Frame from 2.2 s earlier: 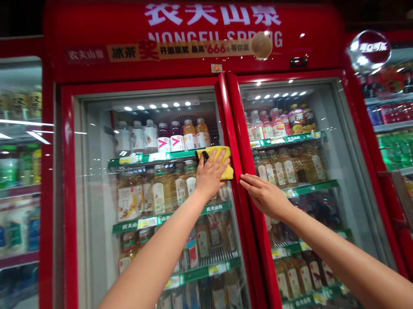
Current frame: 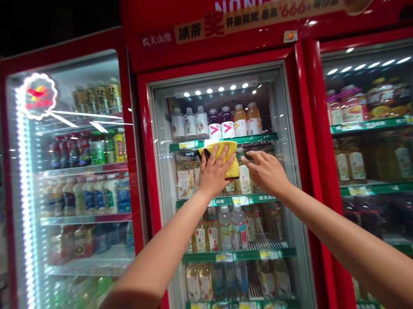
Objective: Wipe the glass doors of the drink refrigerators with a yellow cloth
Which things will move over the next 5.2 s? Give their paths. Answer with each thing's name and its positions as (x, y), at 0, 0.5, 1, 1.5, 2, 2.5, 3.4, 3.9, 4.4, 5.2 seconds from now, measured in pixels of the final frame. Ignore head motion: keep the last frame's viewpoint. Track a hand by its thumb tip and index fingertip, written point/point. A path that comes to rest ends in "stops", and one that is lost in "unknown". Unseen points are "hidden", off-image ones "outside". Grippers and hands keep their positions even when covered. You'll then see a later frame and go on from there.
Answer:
yellow cloth with black trim: (220, 160) (203, 171) (189, 173) (168, 177) (157, 176) (155, 169) (173, 165) (196, 170) (192, 153) (199, 149)
left hand: (230, 179)/(233, 153) (212, 192)/(215, 167) (196, 195)/(202, 170) (178, 196)/(181, 172) (170, 193)/(166, 170) (168, 184)/(163, 163) (185, 181)/(185, 159) (201, 188)/(207, 167) (205, 171)/(197, 141) (185, 189)/(167, 161)
right hand: (251, 166)/(242, 159) (236, 177)/(228, 171) (221, 184)/(215, 177) (212, 188)/(207, 182) (200, 190)/(196, 184) (200, 189)/(195, 184) (218, 193)/(213, 186) (230, 192)/(225, 185) (222, 172)/(211, 163) (197, 161)/(190, 147)

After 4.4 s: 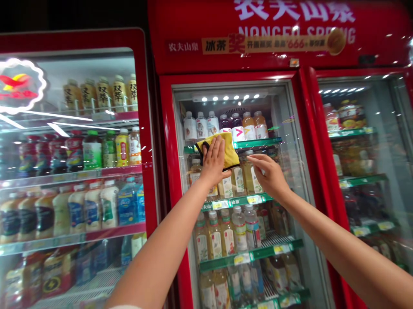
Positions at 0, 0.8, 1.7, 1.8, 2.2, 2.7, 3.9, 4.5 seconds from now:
yellow cloth with black trim: (218, 151) (225, 148) (256, 153) (259, 145) (270, 148) (293, 147) (291, 124) (280, 131)
left hand: (229, 169)/(226, 139) (212, 187)/(201, 157) (230, 176)/(228, 155) (233, 173)/(231, 152) (245, 171)/(244, 151) (252, 168)/(254, 148) (253, 165)/(259, 146) (242, 169)/(247, 150)
right hand: (255, 166)/(243, 159) (223, 159)/(216, 146) (249, 161)/(240, 152) (252, 153)/(243, 143) (262, 156)/(254, 146) (282, 155)/(277, 141) (283, 130)/(277, 119) (274, 139)/(263, 131)

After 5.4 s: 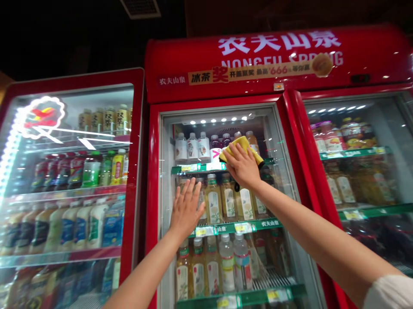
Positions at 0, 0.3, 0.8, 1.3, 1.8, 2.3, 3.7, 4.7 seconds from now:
yellow cloth with black trim: (241, 153) (242, 159) (223, 163) (194, 173) (166, 170) (161, 172) (222, 151) (263, 147)
left hand: (200, 201)/(200, 183) (188, 208)/(189, 189) (174, 217)/(175, 197) (166, 223)/(167, 203) (159, 234)/(159, 214) (158, 235)/(159, 216) (184, 196)/(181, 176) (217, 191)/(215, 172)
right hand: (229, 165)/(224, 152) (233, 167)/(224, 162) (214, 173)/(205, 167) (186, 182)/(176, 179) (157, 178)/(147, 176) (152, 183)/(144, 182) (211, 154)/(208, 143) (254, 150)/(249, 139)

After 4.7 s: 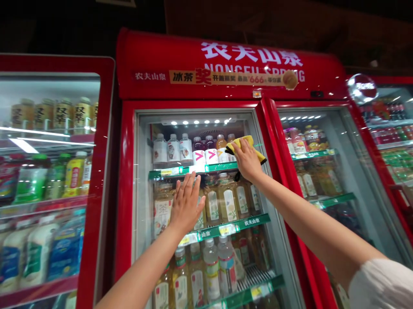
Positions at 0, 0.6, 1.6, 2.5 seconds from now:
yellow cloth with black trim: (245, 150) (259, 139) (253, 122) (243, 127)
left hand: (202, 196)/(200, 176) (212, 188)/(210, 169) (213, 157)/(213, 141) (201, 164)/(201, 147)
right hand: (238, 153)/(232, 143) (255, 141)/(250, 132) (245, 124)/(243, 114) (234, 131)/(227, 124)

